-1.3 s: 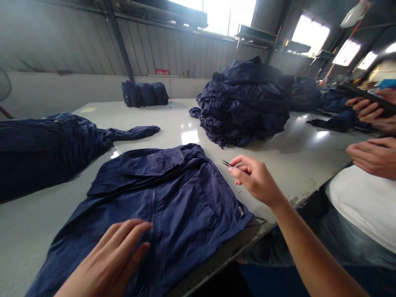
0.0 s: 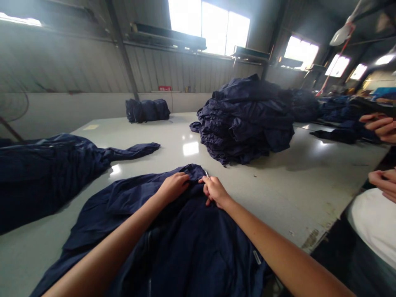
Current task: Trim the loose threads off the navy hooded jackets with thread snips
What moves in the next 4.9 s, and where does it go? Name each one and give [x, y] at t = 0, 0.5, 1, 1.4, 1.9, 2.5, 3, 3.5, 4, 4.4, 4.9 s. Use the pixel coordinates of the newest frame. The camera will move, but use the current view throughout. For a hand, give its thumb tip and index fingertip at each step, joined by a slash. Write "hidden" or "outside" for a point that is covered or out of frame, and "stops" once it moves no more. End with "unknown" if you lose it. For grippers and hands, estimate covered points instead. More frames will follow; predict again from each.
navy hooded jacket: [167, 235] [166, 227] [164, 236] [162, 246] [160, 235] [159, 226] stops
thread snips: [207, 176] [201, 183] [197, 187] [199, 182] [194, 192] [197, 191] [197, 197] [197, 198] [196, 198] [200, 192] [195, 199]
left hand: [191, 182]/[189, 181] [185, 200]/[186, 189] [184, 200]/[183, 192] [186, 199]/[188, 194] [184, 196]/[183, 197] [185, 198]/[186, 202] [185, 201]/[184, 205] stops
right hand: [199, 175]/[197, 182] [191, 188]/[195, 188] [187, 191]/[190, 185] [190, 189]/[195, 184] [186, 195]/[186, 190] [190, 193]/[191, 192] [190, 202]/[190, 200] [190, 201]/[191, 201] [190, 202]/[190, 201] [192, 197]/[194, 194] [190, 203]/[190, 202]

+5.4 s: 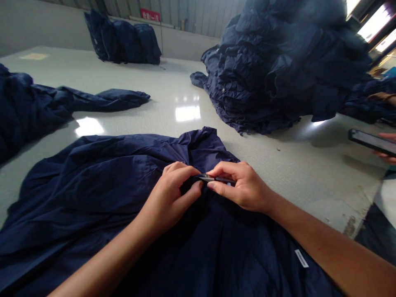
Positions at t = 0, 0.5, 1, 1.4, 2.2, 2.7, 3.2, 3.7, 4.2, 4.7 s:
navy hooded jacket: [170, 236] [170, 236] [170, 236] [172, 236] [173, 242] stops
thread snips: [215, 179] [216, 179] [220, 168] [225, 166] [228, 163] [232, 161] [230, 164] [220, 177] [214, 179] [230, 163]
left hand: [202, 182]/[204, 183] [201, 182]/[204, 182] [201, 181]/[204, 176] [201, 183]/[201, 171] [201, 183]/[202, 178] [207, 187]/[202, 174] [206, 183]/[204, 170] [199, 179]/[195, 181] [199, 181]/[195, 183] [199, 183]/[199, 178]
right hand: [209, 186]/[207, 183] [208, 185]/[207, 183] [213, 173]/[215, 171] [208, 178]/[214, 178] [215, 175]/[225, 179] [215, 171]/[223, 171] [212, 177]/[222, 177] [208, 185]/[224, 193] [204, 185]/[222, 195] [211, 170]/[225, 177]

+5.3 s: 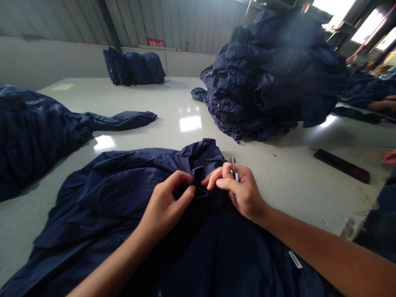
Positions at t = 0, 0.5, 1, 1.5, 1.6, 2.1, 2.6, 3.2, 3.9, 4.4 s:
navy hooded jacket: [174, 239] [179, 235] [180, 231] [180, 238] [181, 238] [179, 240] [177, 241] [179, 241] [179, 245] [166, 275]
thread snips: [235, 171] [225, 175] [219, 176] [219, 172] [220, 174] [222, 173] [220, 178] [230, 170] [235, 162] [260, 149]
left hand: [197, 187]/[193, 185] [189, 190]/[192, 172] [192, 185]/[189, 171] [193, 185]/[192, 174] [193, 186]/[194, 178] [193, 184]/[189, 183] [185, 177]/[186, 186] [205, 194]/[200, 175] [193, 187]/[185, 167] [133, 197]/[133, 191]
right hand: [215, 182]/[228, 189] [205, 186]/[226, 190] [198, 187]/[220, 189] [202, 178]/[213, 188] [204, 170]/[208, 186] [202, 185]/[221, 190] [199, 194]/[222, 193] [207, 184]/[226, 186] [220, 171]/[235, 175] [239, 147]/[250, 162]

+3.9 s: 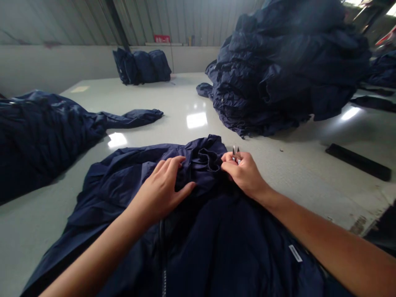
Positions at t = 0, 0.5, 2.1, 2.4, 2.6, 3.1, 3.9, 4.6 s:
navy hooded jacket: [183, 231] [171, 255] outside hidden [160, 253] [156, 271] [167, 234] [163, 241]
thread snips: [236, 156] [261, 143] [214, 286] [177, 163] [179, 150] [191, 216] [181, 165] [177, 171]
left hand: [195, 180]/[188, 162] [141, 187]/[141, 182] outside unknown
right hand: [222, 165]/[235, 169] [240, 141]/[250, 156] outside [149, 178]/[171, 194] [167, 155]/[170, 166] [173, 217]/[186, 232] [169, 175]/[172, 178] [159, 184]/[162, 186]

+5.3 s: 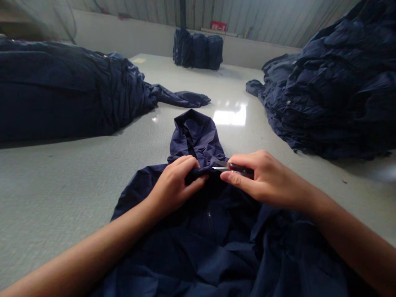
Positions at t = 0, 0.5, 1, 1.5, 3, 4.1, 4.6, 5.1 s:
navy hooded jacket: [212, 229] [210, 230] [211, 231] [213, 230] [212, 228] [209, 233] [213, 230] [227, 296]
thread snips: [229, 168] [218, 175] [220, 171] [228, 166] [212, 176] [211, 175] [233, 161] [323, 231]
left hand: [205, 175]/[196, 178] [202, 177]/[198, 180] [202, 176]/[197, 180] [199, 174]/[201, 170] [203, 175]/[206, 177] [202, 176]/[204, 175] [202, 164]/[182, 166] [183, 255]/[183, 247]
right hand: [222, 175]/[238, 183] [211, 182]/[233, 190] [214, 176]/[234, 187] [209, 180]/[214, 174] [209, 184]/[211, 187] [210, 182]/[210, 187] [224, 169]/[233, 169] [288, 223]/[305, 248]

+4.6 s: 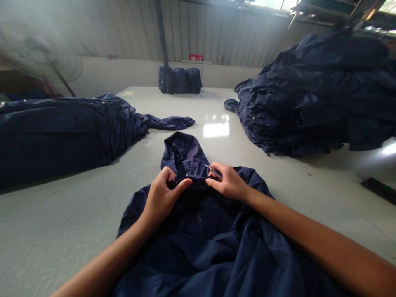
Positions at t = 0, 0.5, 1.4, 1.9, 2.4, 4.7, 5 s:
navy hooded jacket: [203, 231] [209, 266] [203, 254] [199, 266] [206, 263] [196, 198] [213, 209]
thread snips: [213, 172] [267, 210] [213, 167] [263, 245] hidden hidden [362, 274]
left hand: [189, 178]/[173, 183] [178, 250]/[178, 247] [141, 289]/[145, 252] unknown
right hand: [207, 180]/[214, 179] [246, 210]/[258, 225] [201, 167]/[204, 178] [248, 234]/[236, 235] [245, 283]/[229, 274] [209, 200]/[203, 212] [323, 259]/[315, 258]

